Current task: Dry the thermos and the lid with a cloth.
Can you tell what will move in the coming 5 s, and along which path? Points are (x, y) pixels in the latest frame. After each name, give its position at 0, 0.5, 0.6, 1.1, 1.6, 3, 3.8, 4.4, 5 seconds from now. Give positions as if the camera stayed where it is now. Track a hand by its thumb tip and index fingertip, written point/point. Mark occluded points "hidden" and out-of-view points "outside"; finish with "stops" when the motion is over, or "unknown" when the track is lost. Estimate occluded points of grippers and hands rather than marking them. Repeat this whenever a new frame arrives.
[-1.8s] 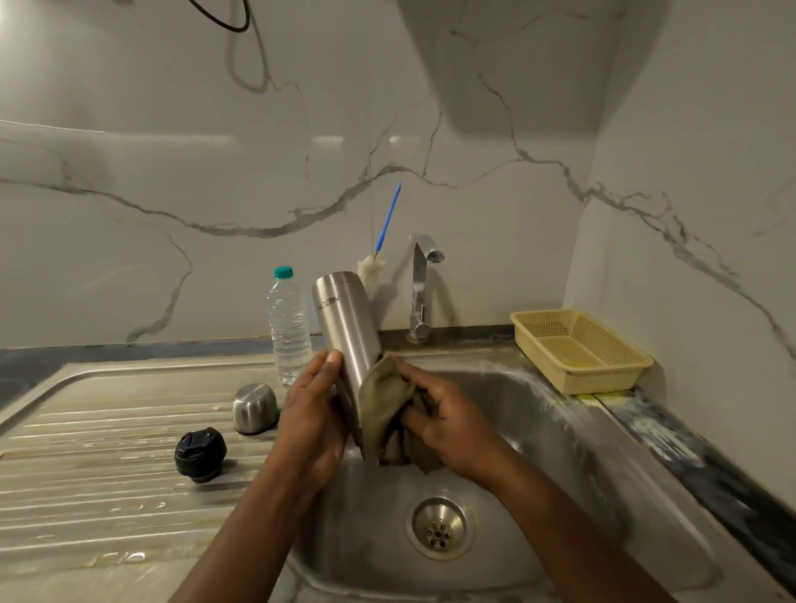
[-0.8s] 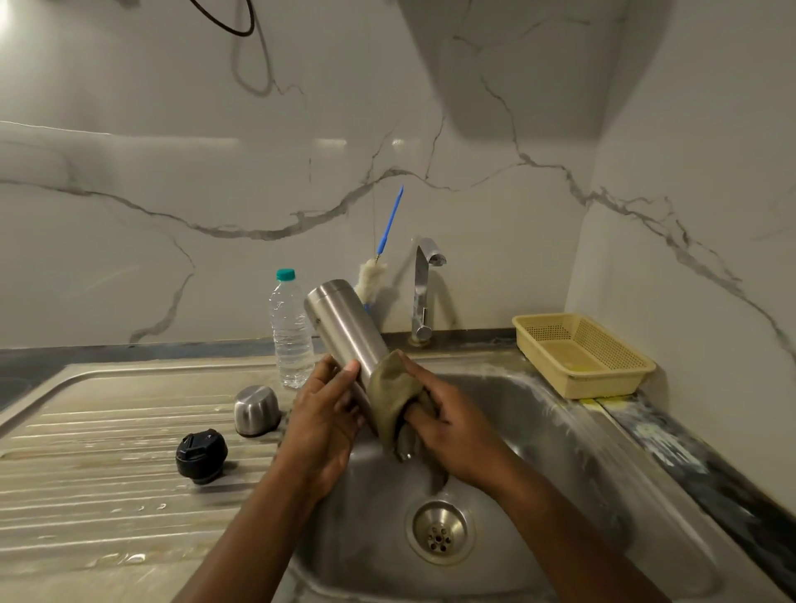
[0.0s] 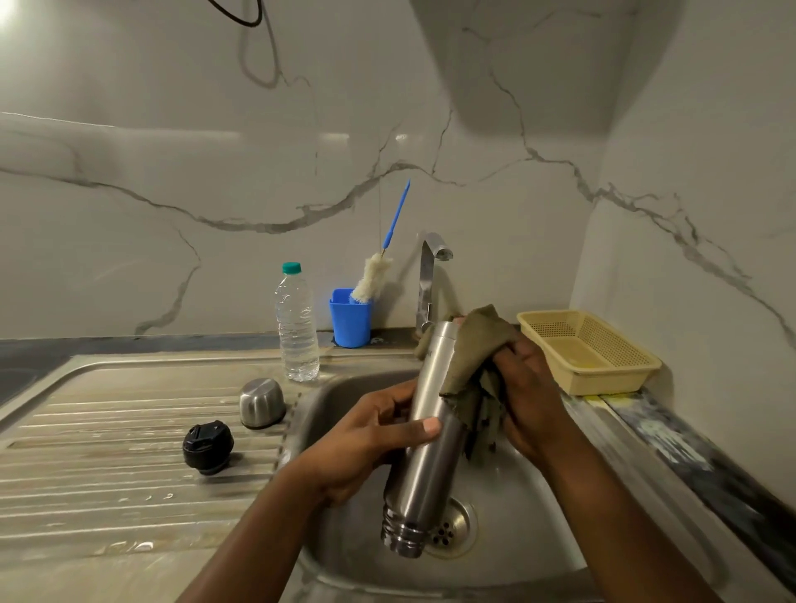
stainless steel thermos: (429, 435) (396, 389) (381, 367) (157, 313) (95, 385) (109, 385) stops
olive green cloth: (475, 364) (470, 366) (454, 380) (386, 433) (356, 470) (367, 456) (397, 403) (396, 407) (408, 401)
black thermos stopper lid: (208, 446) (208, 446) (208, 446) (208, 446) (208, 446) (218, 444) (366, 408) (356, 406) (376, 399)
left hand: (434, 426)/(447, 394) (407, 393)/(390, 341) (396, 377)/(370, 324) (188, 336)/(153, 289) (131, 395)/(85, 350) (223, 456)/(222, 426) (403, 430)/(374, 386) (396, 423)/(374, 394) (396, 418)/(376, 388)
right hand: (476, 336)/(460, 332) (474, 344)/(474, 333) (461, 355)/(458, 343) (387, 422)/(382, 379) (372, 452)/(335, 426) (378, 424)/(357, 399) (395, 401)/(380, 379) (395, 405)/(383, 379) (405, 389)/(400, 393)

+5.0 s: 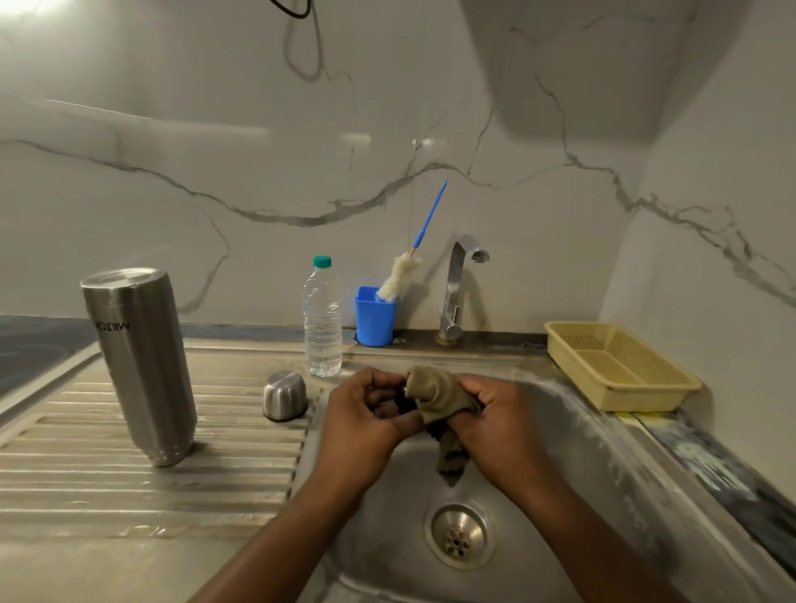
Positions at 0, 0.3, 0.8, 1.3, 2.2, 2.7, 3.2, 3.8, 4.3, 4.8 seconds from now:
olive green cloth: (439, 404) (439, 406) (440, 400) (453, 397) (441, 403) (442, 405) (451, 391) (445, 385) (442, 397) (455, 401)
black thermos stopper lid: (405, 400) (413, 407) (406, 390) (416, 389) (410, 378) (410, 378) (408, 375) (409, 376) (405, 394) (411, 395)
left hand: (426, 421)/(405, 388) (436, 428)/(418, 387) (428, 416)/(411, 378) (427, 411)/(415, 375) (409, 391)/(405, 362) (414, 395)/(409, 359) (415, 391)/(413, 370) (416, 392)/(418, 373) (420, 409)/(420, 391) (424, 419)/(419, 393)
right hand: (437, 392)/(431, 395) (428, 394)/(423, 397) (433, 398)/(425, 383) (444, 386)/(444, 384) (434, 387)/(429, 375) (436, 386)/(426, 373) (443, 386)/(436, 374) (437, 390)/(424, 364) (437, 402)/(432, 399) (442, 394)/(447, 398)

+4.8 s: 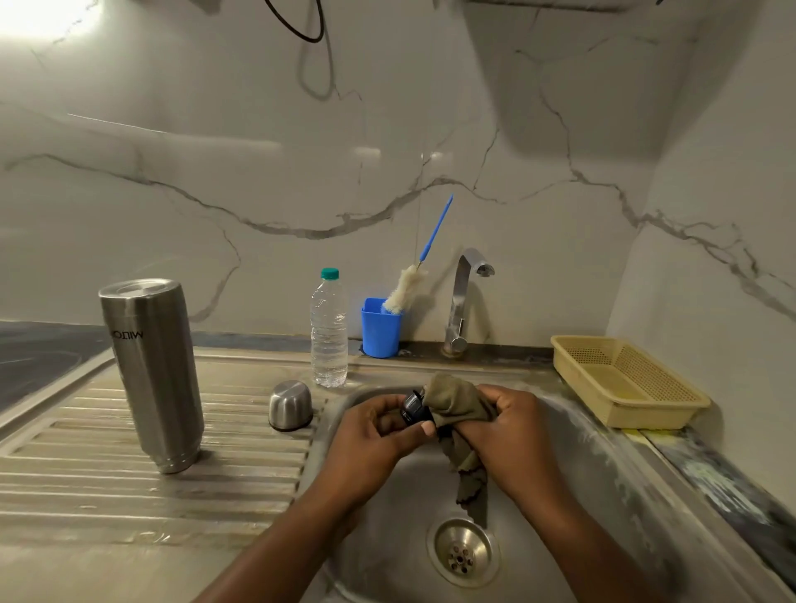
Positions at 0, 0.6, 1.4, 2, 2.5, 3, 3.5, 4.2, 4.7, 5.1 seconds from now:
olive green cloth: (459, 414) (460, 416) (453, 406) (447, 421) (436, 428) (444, 426) (469, 416) (430, 446) (428, 446) (432, 434)
black thermos stopper lid: (415, 407) (418, 409) (416, 407) (411, 430) (407, 437) (406, 433) (401, 398) (247, 452) (240, 458) (235, 462)
left hand: (427, 431)/(423, 405) (428, 431)/(414, 392) (435, 433)/(420, 381) (441, 452)/(433, 415) (440, 459)/(431, 426) (445, 462)/(430, 414) (415, 419)/(395, 370) (263, 469)/(248, 438) (297, 432)/(272, 376) (308, 400)/(288, 394)
right hand: (446, 406)/(451, 411) (451, 407)/(456, 417) (446, 401)/(438, 391) (439, 415)/(437, 423) (417, 425)/(417, 419) (430, 422)/(436, 432) (463, 390)/(460, 394) (425, 422)/(420, 408) stops

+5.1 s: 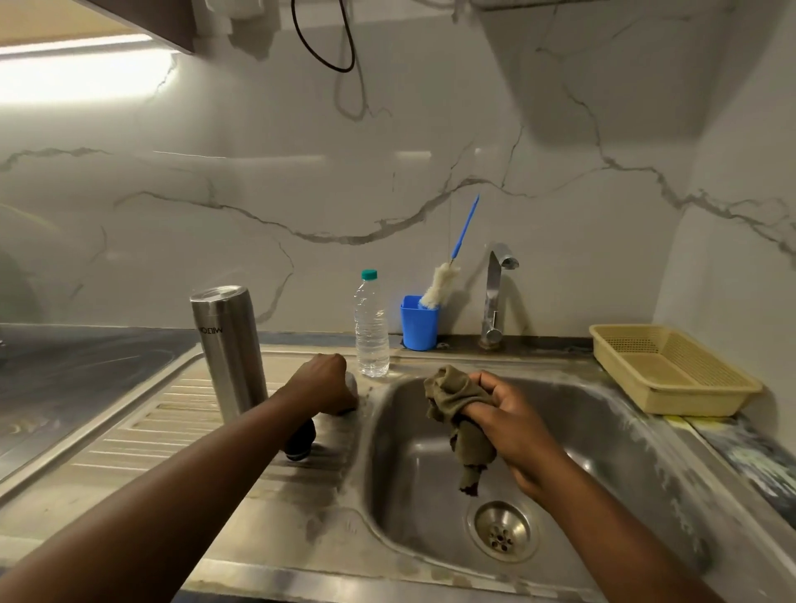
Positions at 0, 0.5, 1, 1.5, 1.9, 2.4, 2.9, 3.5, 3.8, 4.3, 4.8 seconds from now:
olive green cloth: (459, 413) (483, 395) (484, 422) (464, 389) (463, 389) (457, 381) (470, 399) (469, 411) (478, 412) (449, 394) (471, 388)
steel thermos cup lid: (345, 392) (427, 369) (467, 404) (457, 415) (437, 386) (429, 379) (439, 374) (432, 380) (440, 379) (433, 410) (433, 373)
left hand: (353, 386)/(336, 381) (441, 379)/(422, 344) (470, 411)/(465, 382) (477, 430)/(450, 353) (452, 397)/(428, 356) (432, 379)/(428, 367) (433, 377)/(433, 360) (452, 387)/(425, 364) (452, 395)/(442, 373) (457, 415)/(456, 389) (442, 382)/(430, 361)
right hand: (452, 400)/(446, 388) (491, 374)/(487, 354) (482, 366)/(460, 384) (468, 388)/(452, 374) (463, 386)/(447, 359) (460, 391)/(450, 352) (466, 371)/(461, 390) (466, 385)/(466, 372) (478, 378)/(474, 375) (453, 402)/(435, 363) (462, 377)/(466, 397)

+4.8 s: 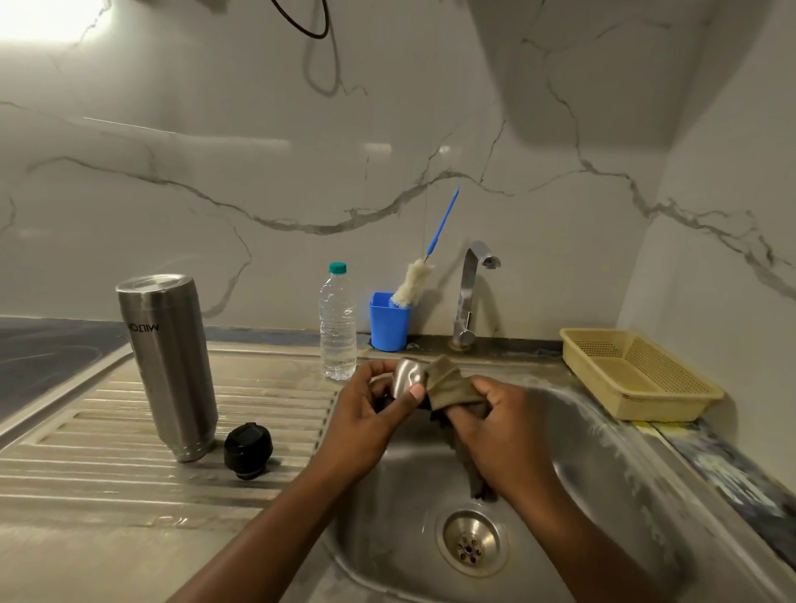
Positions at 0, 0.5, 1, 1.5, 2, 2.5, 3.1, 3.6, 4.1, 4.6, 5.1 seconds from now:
olive green cloth: (453, 398) (459, 403) (445, 408) (436, 399) (439, 405) (456, 414) (452, 429) (447, 419) (434, 426) (449, 433) (423, 428)
steel thermos cup lid: (410, 380) (430, 383) (422, 389) (413, 398) (419, 387) (422, 391) (422, 398) (411, 414) (413, 402) (416, 386) (401, 408)
left hand: (420, 391)/(407, 366) (410, 383)/(431, 376) (425, 390)/(430, 372) (407, 381)/(432, 379) (396, 373)/(422, 372) (406, 370)/(427, 377) (427, 394)/(412, 382) (413, 374)/(432, 400) (408, 366)/(426, 397) (418, 382)/(428, 377) (404, 368)/(408, 409)
right hand: (443, 386)/(447, 408) (456, 379)/(450, 363) (440, 385)/(431, 362) (424, 411)/(431, 354) (427, 394)/(422, 364) (453, 389)/(446, 375) (464, 391)/(445, 388) (432, 421)/(420, 390) (436, 435)/(406, 436) (453, 417)/(429, 386) (437, 453)/(401, 450)

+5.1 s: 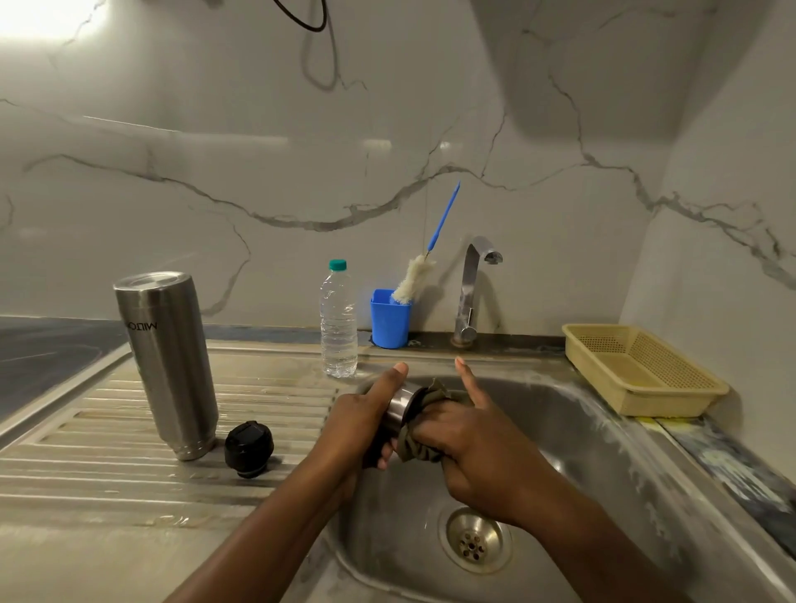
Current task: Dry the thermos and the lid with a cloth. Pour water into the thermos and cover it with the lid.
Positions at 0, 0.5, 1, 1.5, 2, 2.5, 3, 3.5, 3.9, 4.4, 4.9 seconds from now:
olive green cloth: (424, 425) (445, 434) (448, 441) (452, 437) (446, 423) (427, 443) (443, 426) (593, 316) (631, 331) (624, 364) (637, 356)
steel thermos cup lid: (402, 405) (421, 382) (412, 390) (417, 391) (343, 361) (287, 402) stops
left hand: (405, 365)/(410, 406) (419, 388)/(424, 357) (422, 394)/(429, 382) (422, 395)/(424, 386) (349, 367)/(344, 331) (290, 385)/(294, 377) (365, 377)/(352, 341) (473, 386)/(459, 361) (481, 391)/(467, 367) (474, 389)/(460, 368) (402, 342)/(394, 329)
right hand: (439, 451)/(402, 447) (443, 422)/(419, 392) (445, 420)/(414, 402) (447, 413)/(421, 392) (454, 408)/(437, 381) (432, 431)/(407, 410) (446, 422)/(422, 398) (604, 309)/(581, 289) (631, 309)/(641, 303) (600, 357)/(615, 363) (496, 321)/(497, 321)

